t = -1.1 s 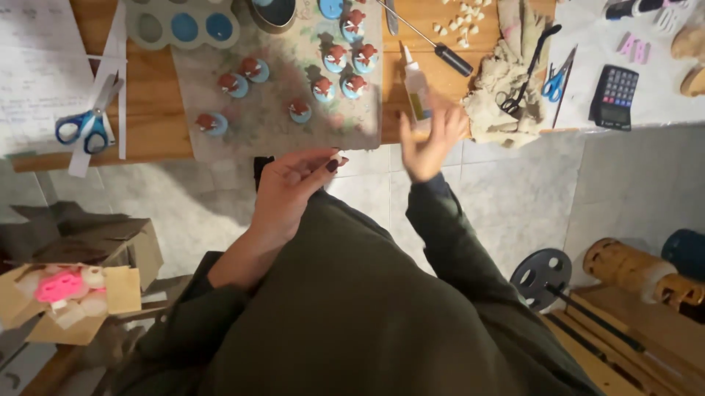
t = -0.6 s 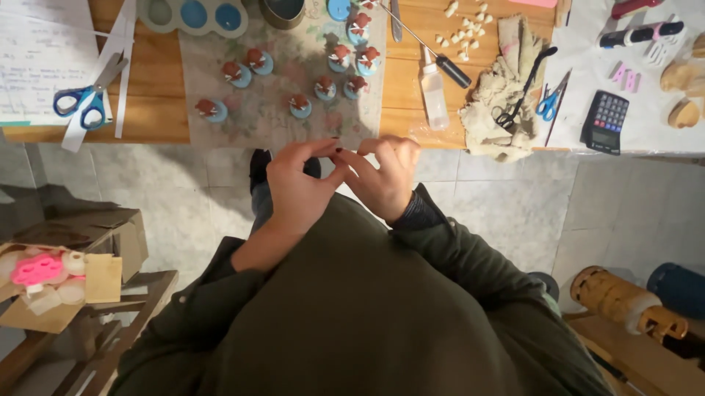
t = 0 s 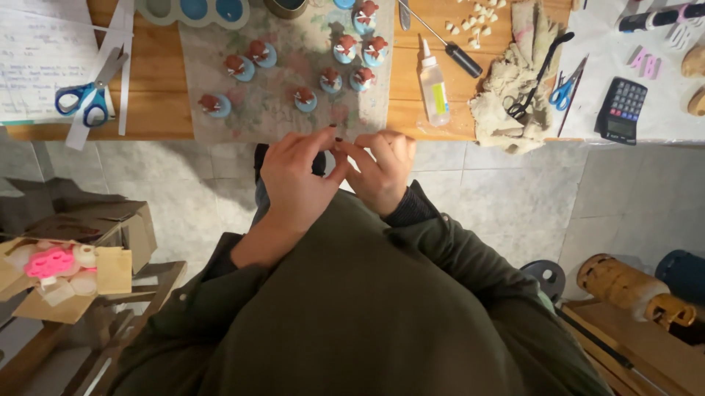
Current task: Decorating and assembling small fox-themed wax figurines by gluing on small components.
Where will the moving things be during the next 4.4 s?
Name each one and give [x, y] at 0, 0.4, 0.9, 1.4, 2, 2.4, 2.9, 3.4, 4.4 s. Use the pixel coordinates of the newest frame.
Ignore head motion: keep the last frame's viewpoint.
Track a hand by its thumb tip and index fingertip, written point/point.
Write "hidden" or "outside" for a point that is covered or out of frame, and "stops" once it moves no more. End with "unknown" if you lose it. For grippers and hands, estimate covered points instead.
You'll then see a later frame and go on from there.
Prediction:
brown fox figurine on blue base: [304, 99] [304, 99] [292, 92] [295, 95] [296, 97] [297, 98] [297, 101] stops
small white wax piece: [323, 134] [323, 132] [302, 104] [300, 101] [302, 100] [301, 102] [300, 103] [299, 101] hidden
left hand: [338, 152]/[333, 130] [283, 140]/[272, 111] [293, 114]/[275, 72] stops
right hand: [342, 156]/[342, 144] [321, 137]/[328, 130] [296, 108]/[304, 100] [295, 107]/[303, 98] [298, 109]/[306, 99] [302, 108]/[305, 103] [304, 116]/[307, 105] [301, 123]/[297, 103] [352, 140]/[351, 122]

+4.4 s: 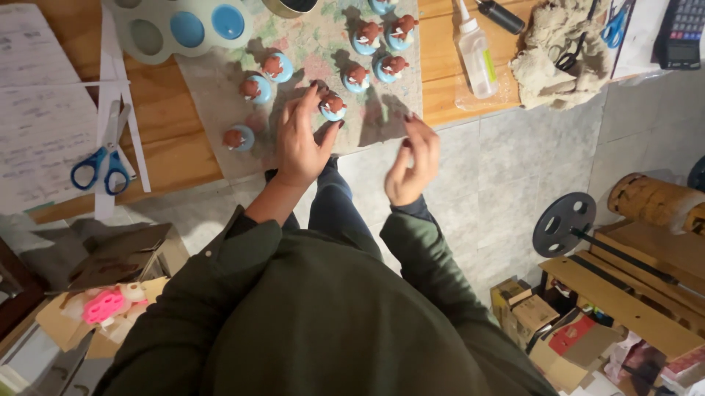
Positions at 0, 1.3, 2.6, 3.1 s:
brown fox figurine on blue base: [333, 106] [335, 95] [333, 45] [333, 45]
left hand: [338, 123]/[313, 83] [348, 114]/[319, 89] [325, 160]/[316, 147] [272, 206]/[278, 191]
right hand: [408, 142]/[407, 124] [392, 180]/[392, 167] [381, 152]/[377, 145] [289, 93]/[299, 41]

